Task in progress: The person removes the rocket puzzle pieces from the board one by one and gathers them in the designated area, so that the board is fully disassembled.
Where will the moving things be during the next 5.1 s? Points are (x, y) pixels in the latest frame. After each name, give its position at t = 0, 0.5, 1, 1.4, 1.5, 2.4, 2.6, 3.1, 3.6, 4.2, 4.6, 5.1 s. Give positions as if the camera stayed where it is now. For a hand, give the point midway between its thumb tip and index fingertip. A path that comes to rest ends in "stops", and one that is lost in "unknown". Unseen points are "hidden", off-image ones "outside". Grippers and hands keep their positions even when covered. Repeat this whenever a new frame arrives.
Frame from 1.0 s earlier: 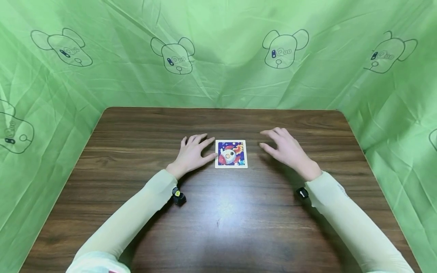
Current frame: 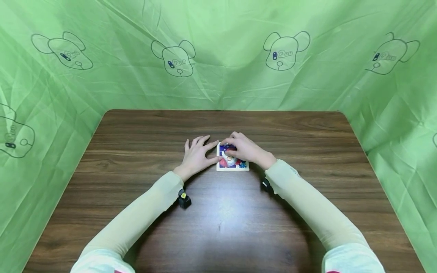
purple corner puzzle piece: (223, 149) (224, 148) (224, 147) (225, 147) (226, 147) (251, 141) (260, 142) (270, 142) stops
right hand: (222, 149) (222, 149) (222, 149) (222, 148) (222, 148) (252, 142) (261, 142) (271, 143) (271, 142) (249, 145) (233, 148) (230, 151)

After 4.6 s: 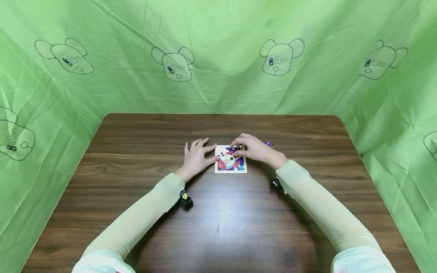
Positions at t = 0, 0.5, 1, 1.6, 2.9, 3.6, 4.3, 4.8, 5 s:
purple and red edge puzzle piece: (230, 151) (230, 151) (231, 151) (231, 151) (232, 150) (248, 146) (276, 144) stops
right hand: (231, 151) (229, 153) (227, 156) (229, 156) (230, 153) (248, 148) (279, 144) stops

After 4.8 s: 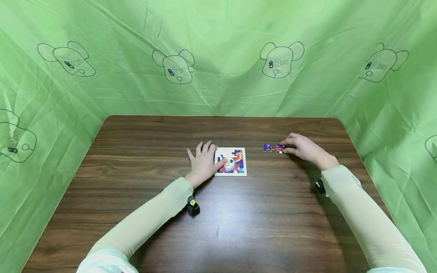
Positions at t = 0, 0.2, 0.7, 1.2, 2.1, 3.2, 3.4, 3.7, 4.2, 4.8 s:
right hand: (282, 148) (281, 149) (281, 149) (281, 148) (257, 150) (236, 155) stops

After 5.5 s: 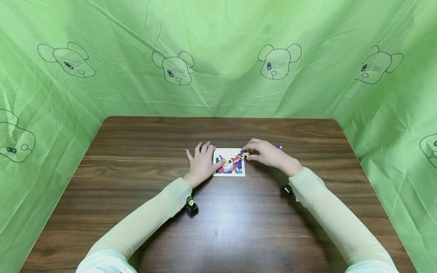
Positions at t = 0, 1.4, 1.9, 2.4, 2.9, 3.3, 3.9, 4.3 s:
purple and yellow corner puzzle piece: (244, 155) (290, 149) stops
right hand: (243, 155) (292, 149) (292, 150) (291, 150) (291, 148) (283, 145) (249, 155) (235, 161)

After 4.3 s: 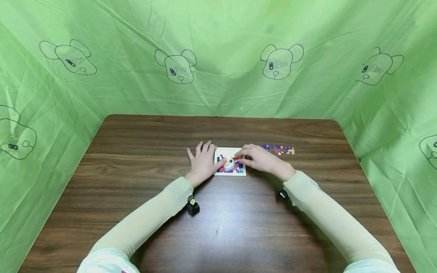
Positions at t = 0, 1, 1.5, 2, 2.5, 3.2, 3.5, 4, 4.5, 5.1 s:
purple, white and red puzzle piece: (221, 159) (221, 159) (221, 159) (221, 159) (222, 160) (222, 159) (222, 159) (223, 159) (224, 159) (242, 158)
right hand: (236, 160) (233, 162) (224, 160) (222, 161) (221, 161) (222, 160) (221, 160) (222, 160) (223, 159) (245, 160)

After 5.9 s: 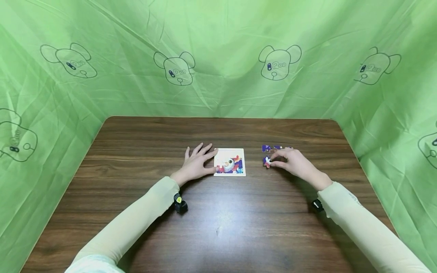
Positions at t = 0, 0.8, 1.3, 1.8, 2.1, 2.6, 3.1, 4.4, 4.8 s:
right hand: (271, 164) (272, 163) (271, 163) (272, 162) (271, 162) (271, 161) (254, 160) (231, 164) (231, 164)

